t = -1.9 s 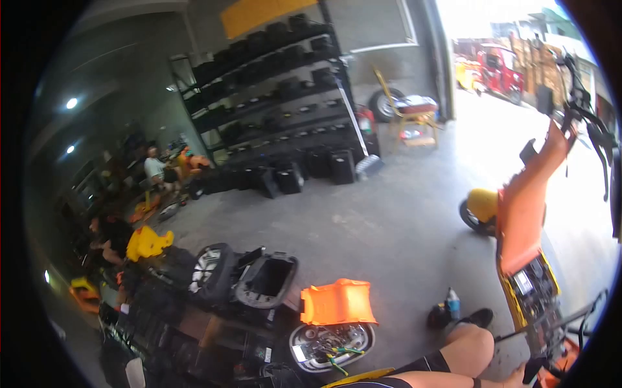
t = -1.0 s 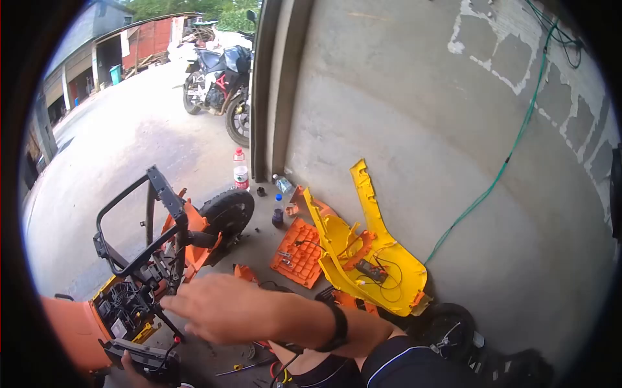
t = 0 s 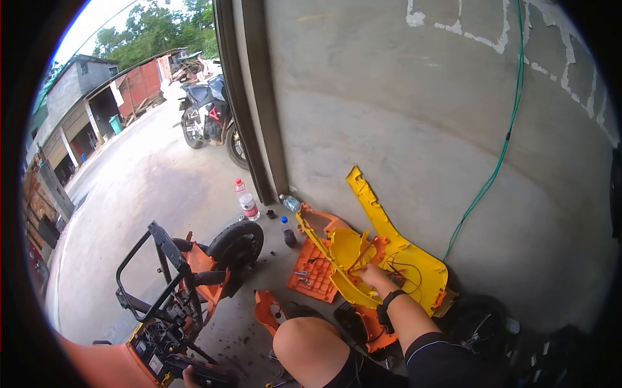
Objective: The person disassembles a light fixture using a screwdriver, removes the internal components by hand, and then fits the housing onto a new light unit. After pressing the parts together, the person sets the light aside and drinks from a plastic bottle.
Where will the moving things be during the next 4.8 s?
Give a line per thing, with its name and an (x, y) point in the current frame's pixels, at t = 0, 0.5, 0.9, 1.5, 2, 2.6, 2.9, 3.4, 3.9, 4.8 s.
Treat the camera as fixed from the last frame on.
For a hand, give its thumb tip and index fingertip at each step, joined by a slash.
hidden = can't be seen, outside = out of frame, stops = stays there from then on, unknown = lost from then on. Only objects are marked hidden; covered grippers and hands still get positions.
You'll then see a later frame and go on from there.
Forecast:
black light fixture: (202, 372) (207, 365) (206, 368) (207, 377) (195, 384) (199, 382) (199, 376) (200, 371) (196, 369) (195, 374)
left hand: (187, 366)/(202, 364) (190, 359)/(203, 356) (188, 361)/(200, 359) (195, 371)/(202, 368) (190, 385)/(189, 366) (200, 374)/(185, 368) (194, 370)/(200, 367) (196, 371)/(197, 365) (199, 371)/(195, 361) (190, 373)/(187, 365)
right hand: (358, 272)/(362, 272) (350, 269)/(353, 271) (362, 271)/(364, 271) (417, 290)/(422, 288) (359, 243)/(360, 244) outside/(205, 368) outside/(206, 363) (222, 386)/(210, 359) (219, 386)/(208, 359) (205, 303)/(206, 287)

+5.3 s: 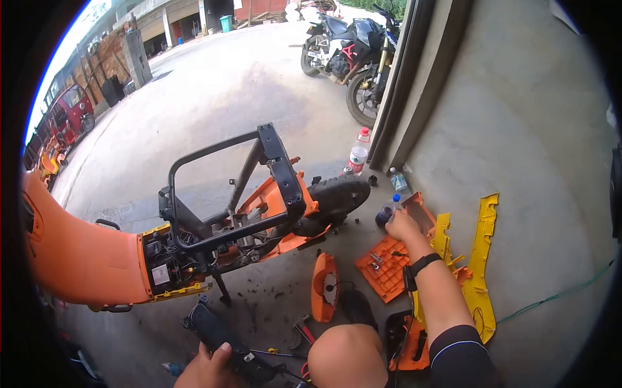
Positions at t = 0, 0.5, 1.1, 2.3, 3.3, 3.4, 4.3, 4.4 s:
black light fixture: (229, 347) (225, 304) (210, 313) (298, 363) outside stops
plastic drink bottle with blue label: (386, 214) (386, 214) (373, 227) (328, 333) (286, 349) (286, 361) (287, 371) (286, 373)
blue bottle cap: (397, 198) (397, 198) (384, 213) (341, 337) (302, 359) (300, 378) (289, 382) (287, 386)
left hand: (227, 344)/(219, 324) (231, 320)/(231, 308) (230, 332)/(211, 316) (296, 347)/(271, 344) (284, 385)/(275, 358) outside/(281, 376) outside/(282, 381) outside/(281, 382)
right hand: (388, 224)/(396, 216) (391, 207)/(398, 189) (386, 214)/(385, 210) (318, 346)/(351, 333) (283, 378)/(310, 354) outside/(295, 373) outside/(282, 372) outside/(277, 381)

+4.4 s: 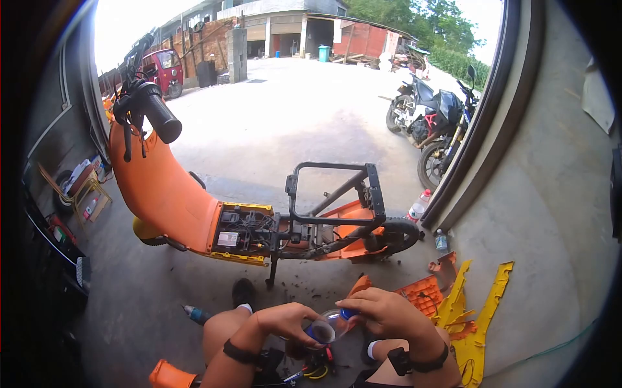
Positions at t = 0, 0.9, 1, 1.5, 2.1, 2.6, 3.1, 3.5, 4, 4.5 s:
plastic drink bottle with blue label: (326, 329) (318, 367) (322, 366) (336, 361) (359, 353) (361, 361) (404, 382) outside outside outside
blue bottle cap: (347, 312) hidden hidden hidden (365, 269) (360, 273) hidden hidden hidden hidden
left hand: (318, 349)/(325, 328) outside/(330, 375) outside outside (358, 359)/(373, 339) outside unknown
right hand: (351, 321)/(345, 304) (385, 387)/outside outside outside (365, 276)/(361, 263) (358, 280)/(354, 265) (358, 279)/(355, 266) (352, 278)/(349, 266) stops

